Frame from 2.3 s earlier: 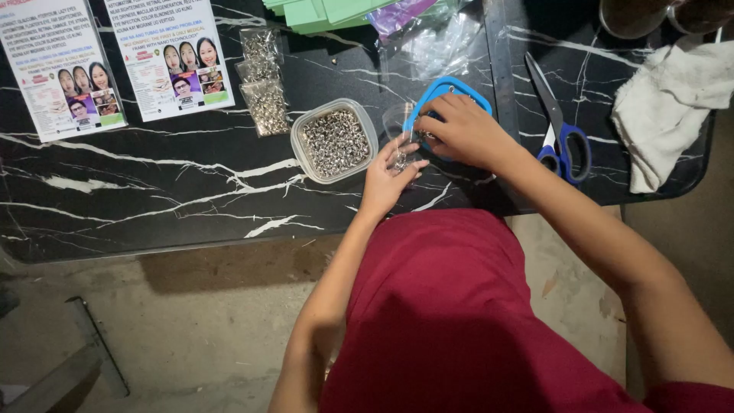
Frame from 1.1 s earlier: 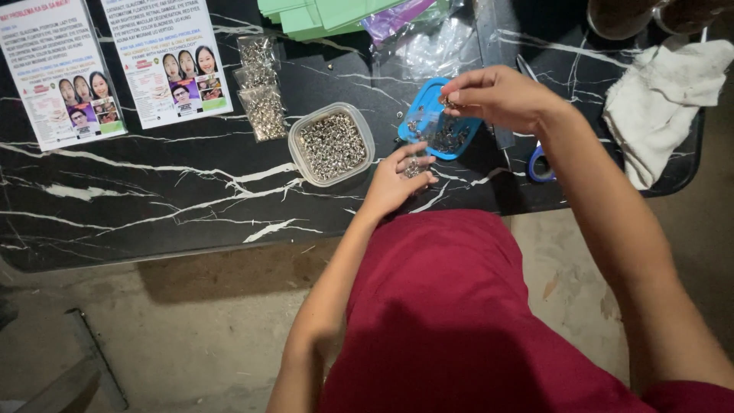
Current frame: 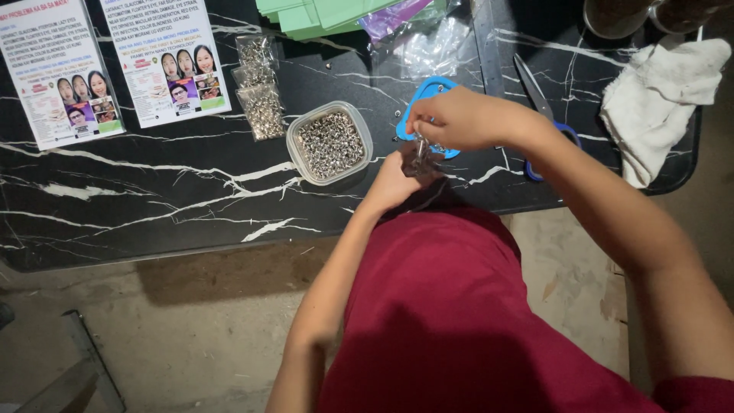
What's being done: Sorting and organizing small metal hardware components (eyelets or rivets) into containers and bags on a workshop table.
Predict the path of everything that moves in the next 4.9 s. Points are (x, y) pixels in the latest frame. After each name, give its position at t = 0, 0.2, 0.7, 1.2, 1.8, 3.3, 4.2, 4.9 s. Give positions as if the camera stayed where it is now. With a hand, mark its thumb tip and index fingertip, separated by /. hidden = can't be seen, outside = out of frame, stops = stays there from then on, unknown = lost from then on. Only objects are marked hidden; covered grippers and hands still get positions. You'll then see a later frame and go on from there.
small clear plastic bag of eyelets: (414, 161) (413, 161) (390, 172) (380, 178) (390, 172) stops
left hand: (436, 177)/(435, 150) (430, 178)/(428, 147) (411, 196)/(400, 158) (400, 195)/(392, 168) (408, 188)/(402, 164) (405, 186)/(401, 161) (404, 183)/(399, 160) (412, 184)/(400, 161)
right hand: (420, 128)/(408, 129) (419, 132)/(404, 132) (416, 135)/(410, 113) (398, 143)/(393, 136) (404, 146)/(397, 138) (402, 133)/(402, 128) (429, 175)/(428, 165) (379, 147)/(375, 140)

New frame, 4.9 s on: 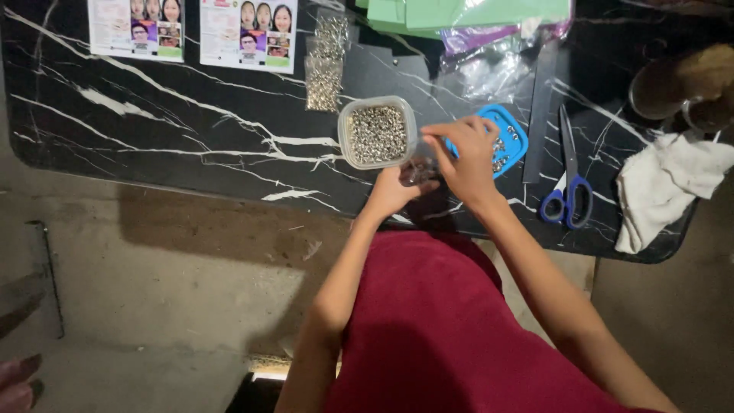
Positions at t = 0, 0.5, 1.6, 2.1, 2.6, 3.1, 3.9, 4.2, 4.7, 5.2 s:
small clear plastic bag of eyelets: (417, 169) (403, 173) (436, 159) (434, 144) (439, 140) stops
left hand: (435, 187)/(428, 162) (423, 184)/(421, 165) (456, 171)/(448, 147) (451, 158)/(446, 141) (455, 155)/(451, 142) (455, 162)/(452, 140) stops
right hand: (427, 141)/(425, 133) (377, 137)/(379, 129) (490, 165)/(500, 125) (488, 146)/(479, 121) (492, 123)/(488, 109) (471, 117)/(469, 98) (466, 156)/(467, 134) (469, 155)/(468, 130) (467, 143)/(477, 112) (460, 135)/(458, 111)

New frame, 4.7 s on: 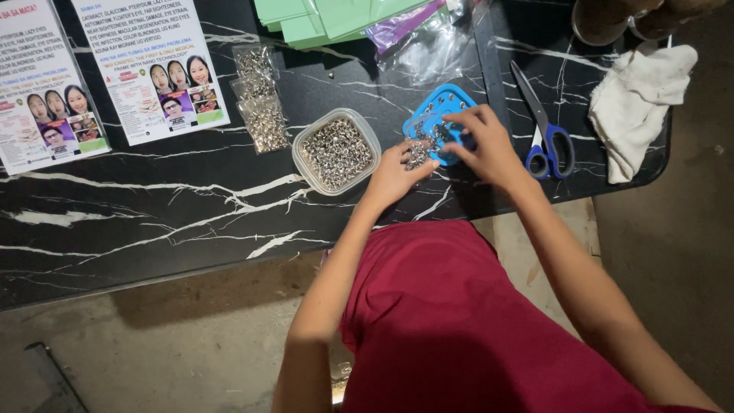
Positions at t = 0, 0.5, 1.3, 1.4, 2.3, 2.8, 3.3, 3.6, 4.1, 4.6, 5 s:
small clear plastic bag of eyelets: (419, 148) (416, 149) (405, 172) (405, 171) (409, 164) stops
left hand: (435, 165)/(430, 145) (435, 166)/(433, 144) (420, 193)/(419, 164) (420, 193)/(418, 164) (427, 183)/(423, 155) stops
right hand: (445, 149)/(445, 117) (436, 143)/(427, 121) (422, 159)/(418, 141) (424, 156)/(418, 143) (426, 133)/(431, 110) (414, 143)/(416, 129) (444, 130)/(441, 119) (450, 157)/(429, 126) (438, 150)/(433, 141) (468, 102)/(460, 89) (485, 93)/(458, 101)

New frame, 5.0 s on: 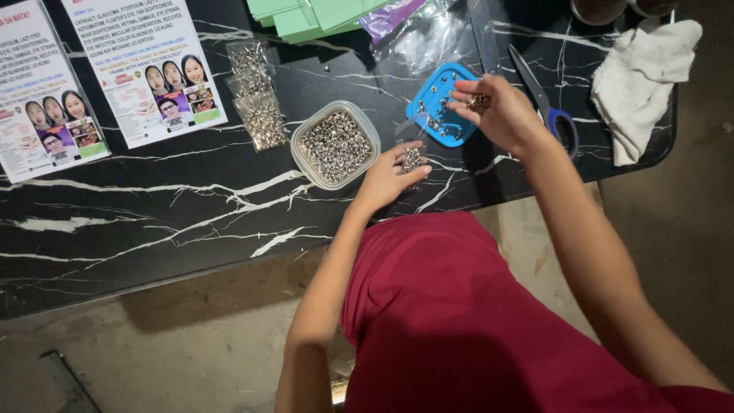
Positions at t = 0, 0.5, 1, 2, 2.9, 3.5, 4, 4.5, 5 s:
left hand: (427, 172)/(422, 145) (427, 175)/(423, 150) (429, 177)/(423, 162) (426, 170)/(421, 142) (426, 171)/(422, 145) (426, 172)/(423, 145) (428, 174)/(424, 148) (430, 178)/(426, 161) (426, 179)/(421, 167)
right hand: (485, 78)/(458, 87) (427, 103)/(412, 118) (408, 131)/(396, 125) (478, 93)/(476, 77) (436, 122)/(441, 97) (447, 142)/(437, 132) (455, 116)/(453, 106) (418, 135)/(408, 129) (431, 147)/(408, 141)

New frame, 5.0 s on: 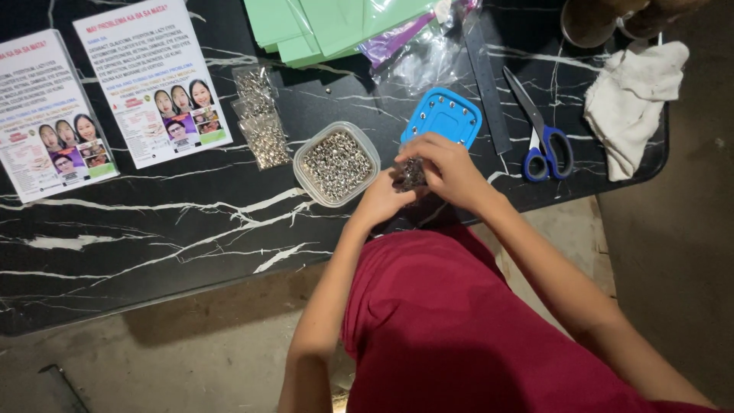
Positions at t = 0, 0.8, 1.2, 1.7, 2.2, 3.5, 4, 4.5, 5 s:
blue square plastic lid: (442, 125) (432, 126) (428, 126) (425, 126) (422, 130) stops
left hand: (422, 193)/(416, 182) (426, 190)/(421, 165) (424, 188)/(419, 166) (423, 188)/(419, 165) (423, 187)/(419, 173) (420, 190)/(416, 172) (420, 188)/(417, 176) (424, 193)/(417, 185) (423, 185)/(410, 156)
right hand: (425, 163)/(402, 157) (461, 122)/(440, 98) (454, 124)/(438, 100) (441, 114)/(421, 95) (431, 135)/(415, 125) (408, 154)/(402, 145) (437, 128)/(432, 125) (405, 160)/(396, 156) (445, 124)/(438, 114)

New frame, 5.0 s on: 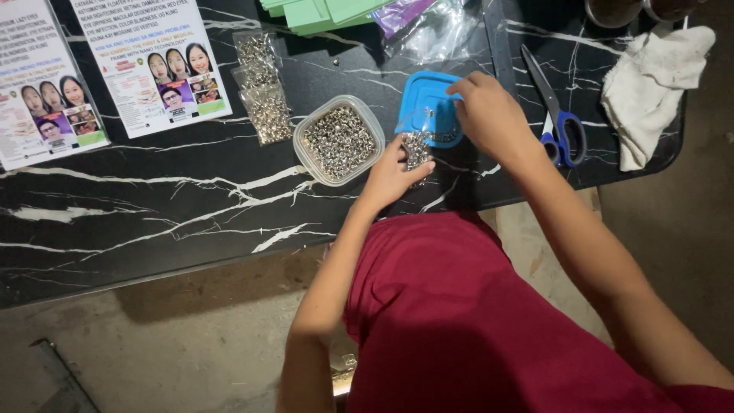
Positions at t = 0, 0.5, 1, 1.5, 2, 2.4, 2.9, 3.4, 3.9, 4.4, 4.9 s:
blue square plastic lid: (432, 109) (435, 110) (433, 113) (473, 80) (478, 73) (478, 71) (470, 82) (494, 72) (521, 82) stops
small pile of metal eyelets: (439, 137) (439, 137) (439, 137) (457, 108) (450, 96) (439, 98) (437, 103) (437, 103) (437, 103) (437, 103) (422, 110)
right hand: (458, 104)/(451, 92) (461, 138)/(458, 105) (461, 111)/(476, 109) (507, 73)/(509, 65) (509, 73)/(512, 60) (507, 73)/(514, 60) (498, 94)/(505, 77) (517, 99)/(526, 86) (527, 114)/(550, 107) (448, 124)/(456, 84) (415, 114)/(424, 103)

